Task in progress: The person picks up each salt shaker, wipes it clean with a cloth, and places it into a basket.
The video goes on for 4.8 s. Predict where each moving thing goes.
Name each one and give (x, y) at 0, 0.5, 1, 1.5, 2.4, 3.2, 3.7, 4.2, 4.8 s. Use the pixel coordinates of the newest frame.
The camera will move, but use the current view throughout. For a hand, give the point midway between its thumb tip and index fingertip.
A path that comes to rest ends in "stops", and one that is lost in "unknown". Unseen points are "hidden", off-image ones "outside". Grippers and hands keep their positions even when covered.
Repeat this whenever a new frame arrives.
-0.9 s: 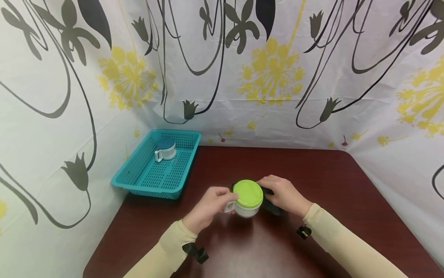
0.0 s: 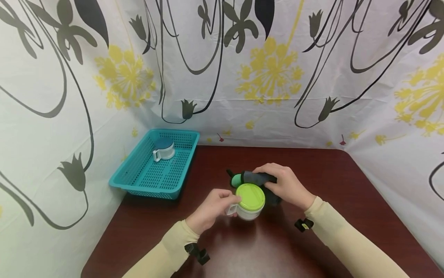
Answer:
white salt shaker with green lid: (250, 201) (250, 200) (252, 198) (255, 201) (258, 205) (259, 206) (260, 210) (259, 210) (252, 203)
dark gray and green cloth: (262, 184) (267, 191) (271, 201) (268, 189) (264, 184) (275, 198) (260, 188) (260, 188) (272, 208)
left hand: (242, 203) (244, 201) (246, 198) (249, 202) (250, 206) (252, 206) (253, 210) (251, 211) (245, 203)
right hand: (263, 178) (259, 184) (259, 192) (262, 182) (260, 182) (256, 194) (257, 187) (256, 189) (252, 194)

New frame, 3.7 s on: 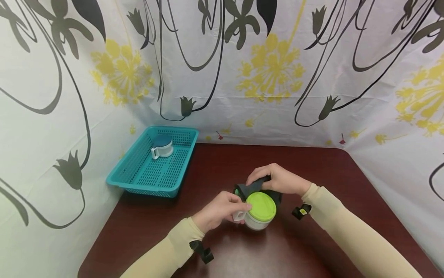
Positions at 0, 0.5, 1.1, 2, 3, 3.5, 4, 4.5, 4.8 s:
white salt shaker with green lid: (259, 210) (259, 210) (252, 203) (240, 186) (216, 159) (200, 144) (182, 139) (175, 145) (174, 146)
dark gray and green cloth: (260, 188) (260, 188) (271, 207) (263, 187) (278, 167) (287, 167) (299, 165) (310, 166) (314, 169)
left hand: (252, 210) (251, 210) (245, 203) (236, 189) (213, 160) (197, 143) (179, 137) (171, 141) (170, 142)
right hand: (257, 186) (255, 189) (252, 194) (264, 174) (284, 155) (298, 154) (312, 152) (323, 154) (326, 156)

